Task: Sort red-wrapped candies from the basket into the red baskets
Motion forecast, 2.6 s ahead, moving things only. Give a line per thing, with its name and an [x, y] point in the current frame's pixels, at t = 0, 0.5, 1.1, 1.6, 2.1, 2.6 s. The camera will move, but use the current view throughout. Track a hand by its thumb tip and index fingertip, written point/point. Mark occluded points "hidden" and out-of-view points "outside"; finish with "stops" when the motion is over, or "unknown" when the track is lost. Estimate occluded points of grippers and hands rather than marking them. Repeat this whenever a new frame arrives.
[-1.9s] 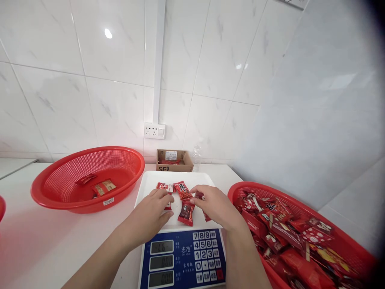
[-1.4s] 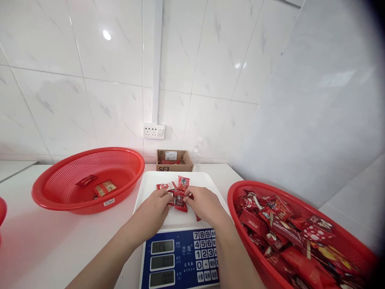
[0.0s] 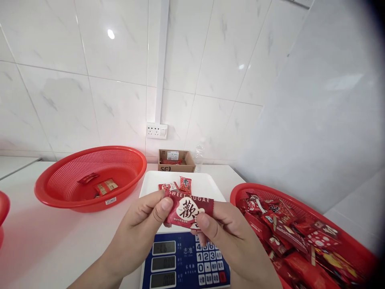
dark red Sweet Sugar candy packet: [188, 210] [189, 213] [186, 204] [190, 208] [189, 207] [204, 193]
left hand: [172, 196]/[173, 224] [172, 201]/[172, 235] [178, 196]/[174, 194] [183, 204]/[180, 203] [174, 192]/[171, 221] [159, 178]/[161, 183]
right hand: [194, 212]/[192, 235] [195, 218]/[188, 238] [200, 200]/[190, 203] [198, 190]/[197, 213] [199, 190]/[198, 211] [206, 183]/[201, 190]

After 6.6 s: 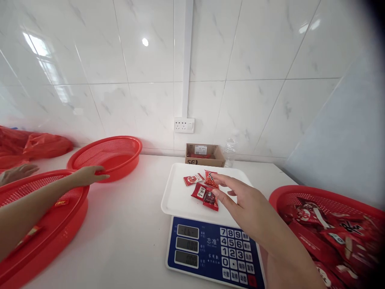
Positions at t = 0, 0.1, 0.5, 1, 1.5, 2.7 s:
small red and white candy packet: [193, 179] [193, 179] [193, 179] [193, 179] [198, 178] [137, 174]
small dark red candy with white label: [200, 192] [200, 192] [200, 192] [200, 192] [200, 192] [185, 170]
right hand: [216, 185]/[210, 174] [216, 185]/[210, 174] [211, 191]/[203, 178] [213, 188]/[206, 175] [222, 181]/[216, 171] [230, 180]/[223, 169]

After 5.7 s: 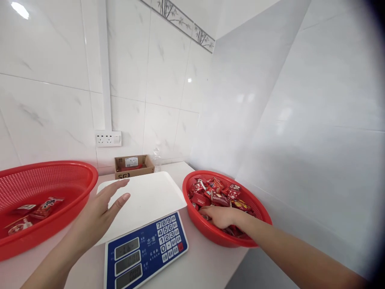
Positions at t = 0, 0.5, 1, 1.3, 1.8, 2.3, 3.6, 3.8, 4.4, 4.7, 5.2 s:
pink candy packet with heart: hidden hidden hidden hidden hidden [127, 194] [114, 187] [115, 189] [119, 189] [129, 200] [120, 185]
dark red Sweet Sugar candy packet: hidden hidden hidden hidden hidden hidden [119, 198] [119, 203] [117, 208] [114, 222] [125, 208]
dark red Sweet Sugar candy packet: hidden hidden hidden hidden hidden hidden [138, 189] [144, 193] [133, 184] [137, 185] [138, 183]
bright red candy bar with white label: hidden hidden hidden hidden hidden hidden [151, 169] [149, 175] [142, 171] [146, 172] [150, 172]
long maroon candy packet: hidden hidden hidden hidden hidden hidden [157, 176] [153, 181] [148, 176] [153, 177] [157, 179]
left hand: [128, 191]/[127, 181] [120, 192]/[122, 184] [124, 197]/[125, 189] [125, 198]/[125, 190] [127, 200]/[130, 192] [111, 186]/[134, 177] [111, 180]/[110, 172] [114, 181]/[113, 173] [121, 184]/[125, 196] [129, 194]/[128, 208] [125, 187]/[129, 182]

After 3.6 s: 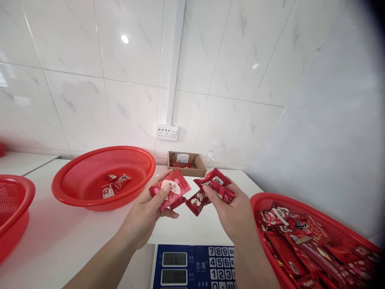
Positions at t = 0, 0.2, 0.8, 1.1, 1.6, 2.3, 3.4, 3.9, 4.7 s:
pink candy packet with heart: [171, 188] [173, 191] [178, 194] [189, 213] [183, 194] [190, 198] [191, 197] [184, 192] [192, 183]
dark red Sweet Sugar candy packet: [175, 203] [175, 210] [174, 219] [170, 237] [184, 226] [177, 223] [179, 228] [172, 217] [181, 208]
dark red Sweet Sugar candy packet: [197, 201] [201, 205] [194, 194] [199, 199] [204, 199] [208, 195] [212, 195] [216, 191] hidden
bright red candy bar with white label: [215, 180] [209, 184] [206, 181] [212, 184] [223, 190] [227, 182] [232, 182] [236, 188] [220, 186]
long maroon candy packet: [223, 192] [214, 194] [215, 191] [223, 195] [235, 205] [238, 196] [247, 197] [248, 194] [215, 195]
left hand: [171, 181]/[168, 168] [174, 184]/[170, 171] [181, 190]/[181, 204] [189, 207]/[185, 221] [187, 198]/[189, 190] [182, 193]/[178, 212] [185, 199]/[189, 201] [176, 188]/[175, 199] [185, 208]/[179, 180]
right hand: [204, 183]/[202, 179] [200, 186]/[198, 180] [196, 190]/[192, 188] [202, 192]/[198, 193] [207, 197]/[200, 189] [213, 187]/[208, 186] [218, 186]/[210, 181] [222, 183]/[222, 171] [198, 186]/[196, 188]

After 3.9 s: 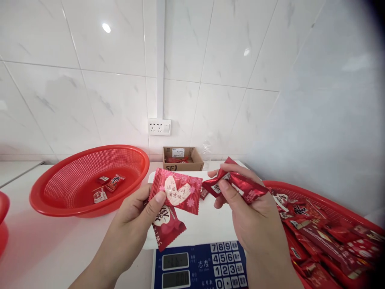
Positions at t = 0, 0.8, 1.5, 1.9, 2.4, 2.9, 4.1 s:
pink candy packet with heart: [177, 191] [187, 180] [180, 189] [175, 197] stops
dark red Sweet Sugar candy packet: [165, 222] [175, 210] [180, 210] [183, 216] [184, 214] [181, 208] [165, 196]
dark red Sweet Sugar candy packet: [214, 186] hidden hidden hidden [202, 235] [199, 223] [203, 203]
bright red candy bar with white label: [236, 181] [217, 180] [209, 179] hidden hidden hidden [207, 186]
long maroon candy packet: [251, 188] [213, 191] [208, 187] [217, 210] [223, 214] [218, 208] hidden
left hand: [167, 188]/[169, 200] [180, 209]/[172, 178] [180, 203]/[181, 196] [181, 211]/[185, 201] [173, 207]/[169, 235] [168, 197]/[159, 227] [196, 234]/[193, 212]
right hand: [220, 177]/[219, 164] [194, 182]/[192, 184] [200, 182]/[200, 190] [192, 216]/[194, 217] [192, 210]/[194, 217] [192, 199]/[193, 206] [203, 192]/[197, 193]

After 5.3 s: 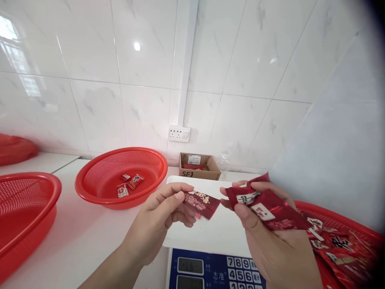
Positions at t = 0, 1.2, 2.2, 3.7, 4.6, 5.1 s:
dark red Sweet Sugar candy packet: [202, 203] [208, 212] [188, 219] hidden hidden hidden
bright red candy bar with white label: [247, 194] [248, 202] [216, 196] [194, 201] [207, 223] [207, 224]
long maroon candy packet: [276, 214] [277, 224] [242, 203] [238, 211] [260, 219] [260, 220]
left hand: [186, 190]/[193, 190] [198, 200]/[191, 225] [185, 208]/[182, 215] [202, 207]/[205, 204] [217, 236]/[229, 224] [221, 241]/[230, 225]
right hand: [236, 202]/[245, 186] [230, 206]/[248, 192] [218, 194]/[213, 181] [211, 204]/[214, 206] [228, 210]/[231, 211] [227, 209]/[232, 211]

